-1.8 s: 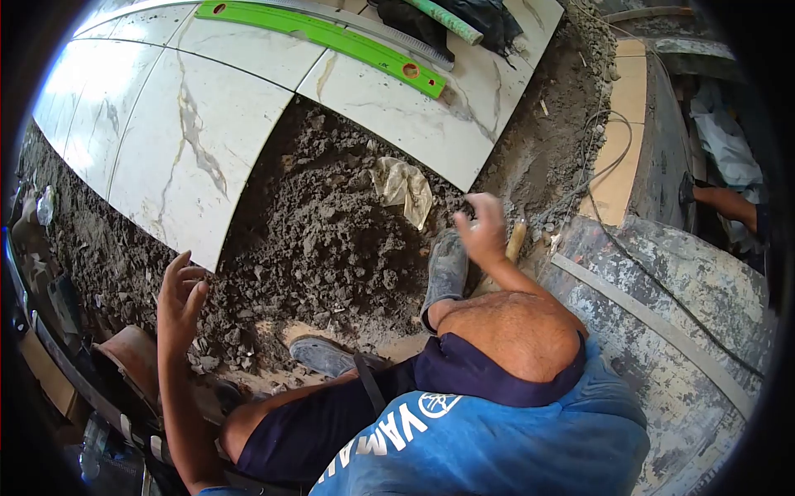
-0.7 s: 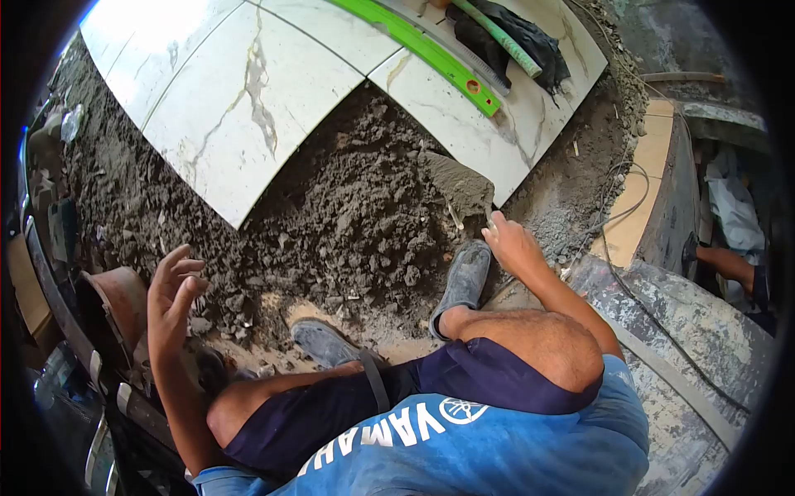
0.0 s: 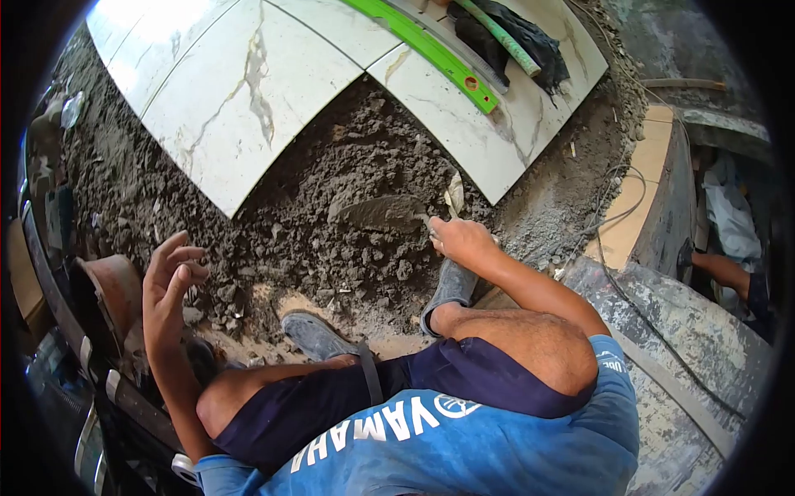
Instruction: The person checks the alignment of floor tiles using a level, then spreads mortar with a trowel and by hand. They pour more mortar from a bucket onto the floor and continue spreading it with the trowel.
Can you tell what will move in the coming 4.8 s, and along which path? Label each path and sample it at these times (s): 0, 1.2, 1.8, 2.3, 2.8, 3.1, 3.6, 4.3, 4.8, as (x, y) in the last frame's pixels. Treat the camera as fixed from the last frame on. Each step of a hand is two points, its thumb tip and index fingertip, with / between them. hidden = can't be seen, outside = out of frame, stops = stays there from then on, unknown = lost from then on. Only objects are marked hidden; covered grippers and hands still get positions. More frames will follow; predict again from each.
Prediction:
trowel with wooden handle: (397, 215) (381, 272) (334, 278) (250, 247) (196, 298) (151, 284) (116, 227) (111, 198) (170, 282)
left hand: (184, 266)/(185, 233) (208, 281)/(213, 270) (240, 276)/(237, 264) (211, 262)/(207, 248) (189, 325)/(185, 323) (199, 322)/(193, 321) (201, 299)/(186, 309) (200, 299)/(183, 309) unknown
right hand: (438, 241)/(440, 227) (417, 294)/(423, 281) (375, 289)/(385, 277) (316, 283)/(313, 260) (247, 321)/(253, 311) (192, 297)/(197, 274) (154, 212)/(158, 203) (126, 147)/(137, 138) (198, 238)/(203, 224)

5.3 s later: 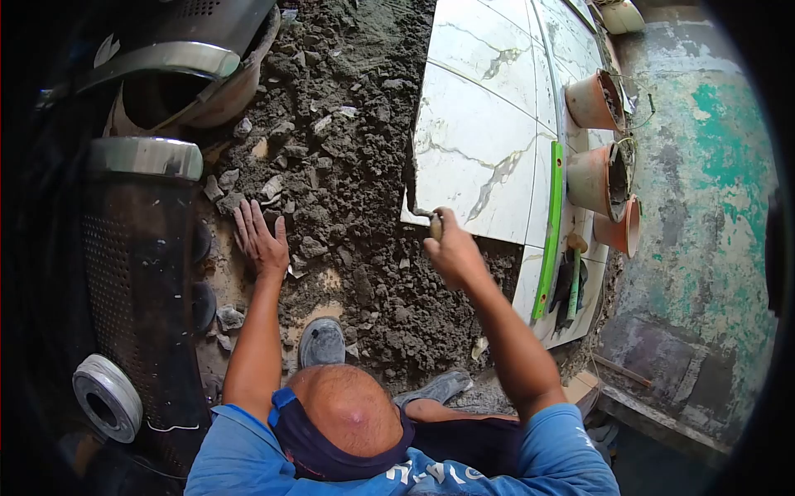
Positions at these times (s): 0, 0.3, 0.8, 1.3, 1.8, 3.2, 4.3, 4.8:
trowel with wooden handle: (414, 196) (391, 185) (354, 182) (348, 169) (397, 126) (330, 159) (380, 245) (464, 291)
left hand: (280, 217)/(252, 198) (282, 218)/(254, 199) (276, 215)/(253, 198) (248, 200)/(231, 182) (284, 215)/(253, 191) (254, 239)/(228, 219) (263, 239)/(233, 228) (258, 236)/(228, 227)
right hand: (432, 241)/(443, 216) (402, 237)/(408, 217) (383, 232)/(378, 214) (368, 216)/(367, 199) (399, 184)/(406, 172) (355, 203)/(352, 190) (389, 301)/(387, 286) (481, 323)/(477, 310)

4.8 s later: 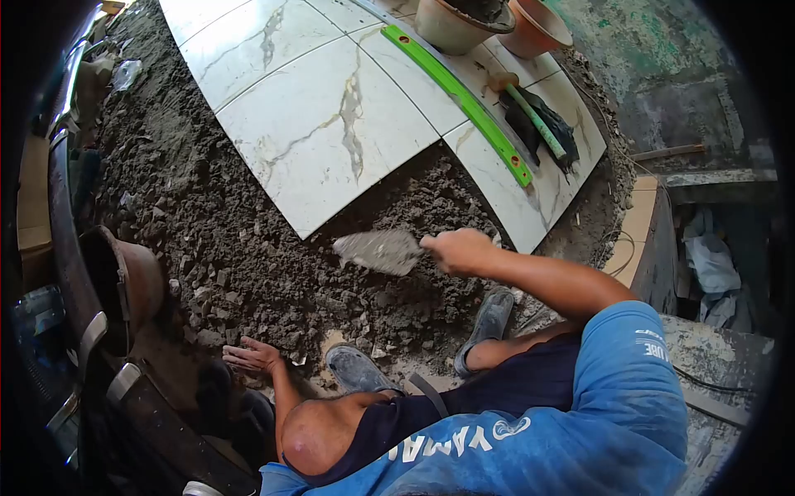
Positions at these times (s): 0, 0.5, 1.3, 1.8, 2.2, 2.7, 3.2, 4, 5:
trowel with wooden handle: (388, 250) (463, 206) (463, 247) (467, 229) stops
left hand: (242, 337)/(223, 348) (240, 338)/(220, 347) (298, 130)/(270, 119) (253, 102)/(220, 105) (275, 185)/(256, 200) outside unknown
right hand: (441, 257)/(430, 246) (489, 232)/(494, 225) (501, 266)/(500, 251) (499, 262)/(498, 244) (521, 240)/(513, 214) (635, 255)/(625, 251) outside/(575, 2) outside unknown

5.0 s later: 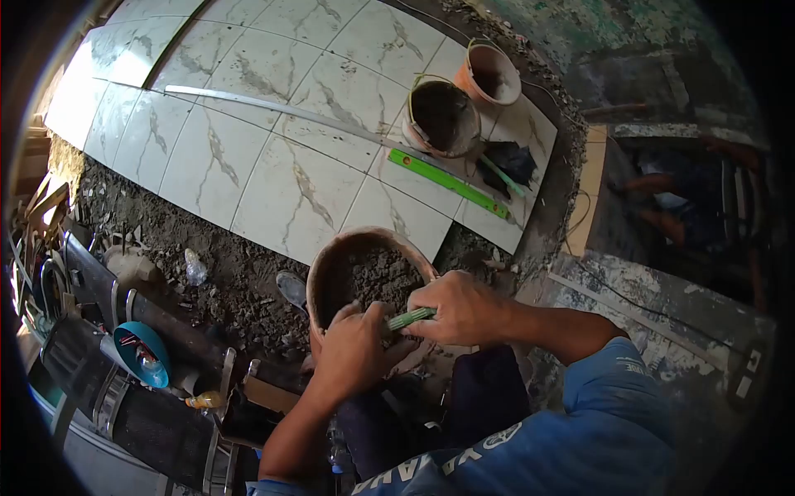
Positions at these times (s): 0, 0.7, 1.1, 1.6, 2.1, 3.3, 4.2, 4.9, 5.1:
trowel with wooden handle: (481, 260) (481, 260) (497, 239) (512, 226) (516, 219) stops
orange bucket with yellow handle and green grip: (371, 288) (431, 338) (414, 341) (409, 332) (407, 355) (438, 292) (544, 309) (518, 338) (509, 328)
left hand: (405, 343)/(388, 307) (488, 361)/(485, 366) (471, 376)/(459, 379) (468, 368)/(457, 372) (525, 335)/(521, 342) (455, 276)/(448, 278) (627, 379)/(634, 371) (596, 396)/(603, 384) (581, 407)/(586, 398)
right hand: (412, 330)/(427, 317) (491, 269)/(491, 259) (501, 260)/(504, 252) (504, 234)/(509, 234) (449, 303)/(435, 304) (505, 293)/(503, 304) (601, 332)/(586, 323) (597, 359)/(587, 359) (581, 369)/(577, 367)

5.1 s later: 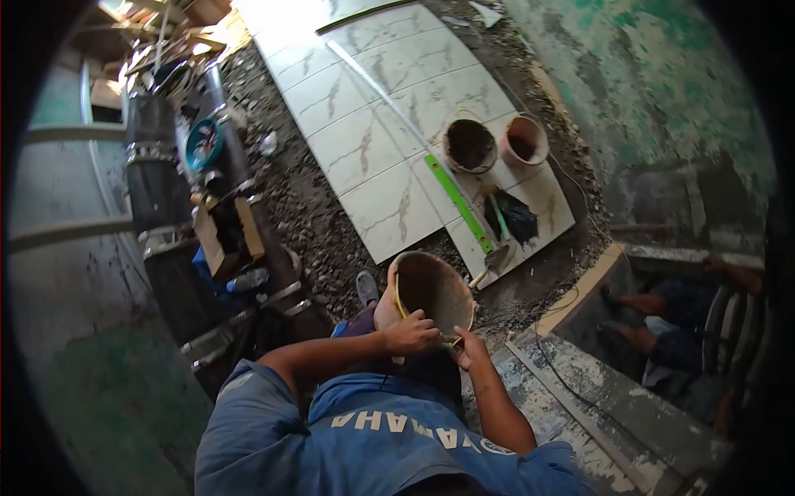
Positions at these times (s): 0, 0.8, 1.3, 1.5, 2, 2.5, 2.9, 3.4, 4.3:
orange bucket with yellow handle and green grip: (427, 298) (436, 290) (422, 292) (421, 287) (443, 269) (433, 277) (453, 306) (501, 166) (461, 24)
mortar-stained orange bucket: hidden (291, 259) (312, 256) (319, 253) (404, 256) (426, 271) (448, 291) (508, 146) (472, 11)
left hand: (431, 345)/(441, 340) (313, 270)/(294, 270) (325, 271)/(321, 268) (333, 274)/(330, 271) (419, 296)/(419, 290) (451, 315)/(447, 303) (471, 331)/(474, 311) (324, 315)/(304, 300) (266, 342)/(256, 337)
right hand: (456, 327)/(455, 329) (454, 313)/(461, 305) (441, 310)/(450, 302) (441, 308)/(452, 302) (443, 302)/(451, 293) (449, 308)/(458, 299) (467, 297)/(466, 302) (541, 165)/(529, 166) (512, 20)/(508, 26)

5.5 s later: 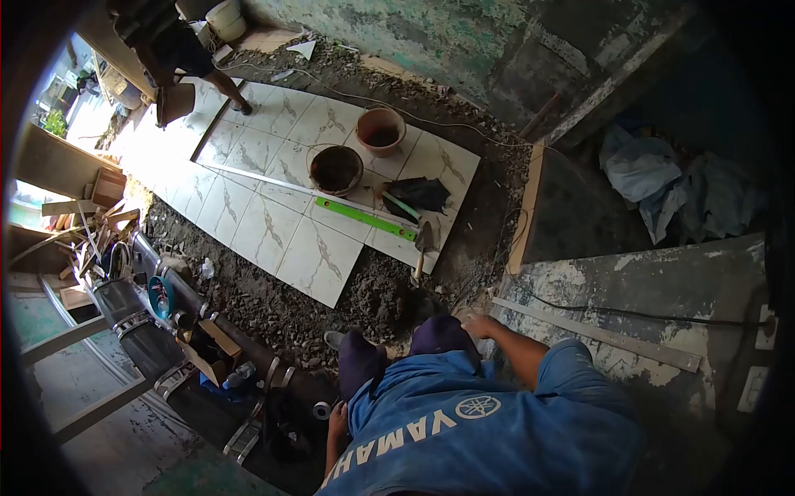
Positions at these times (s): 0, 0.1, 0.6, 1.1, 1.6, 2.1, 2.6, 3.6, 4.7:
trowel with wooden handle: (424, 244) (424, 244) (424, 244) (424, 244) (424, 244) (424, 244) (424, 244) (382, 274) (389, 316)
left hand: (347, 404)/(344, 400) (345, 401)/(343, 398) (305, 394)/(307, 391) (312, 412)/(313, 417) (361, 418)/(360, 411) (378, 414)/(376, 416) (391, 388)/(379, 384) (395, 399)/(379, 395) (396, 401)/(380, 397)
right hand: (462, 327)/(470, 314) (450, 339)/(460, 330) (432, 343)/(437, 342) (426, 366)/(435, 363) (425, 351)/(434, 345) (456, 340)/(463, 338) (424, 267)/(435, 269) (402, 278)/(402, 277) (398, 332)/(402, 326)

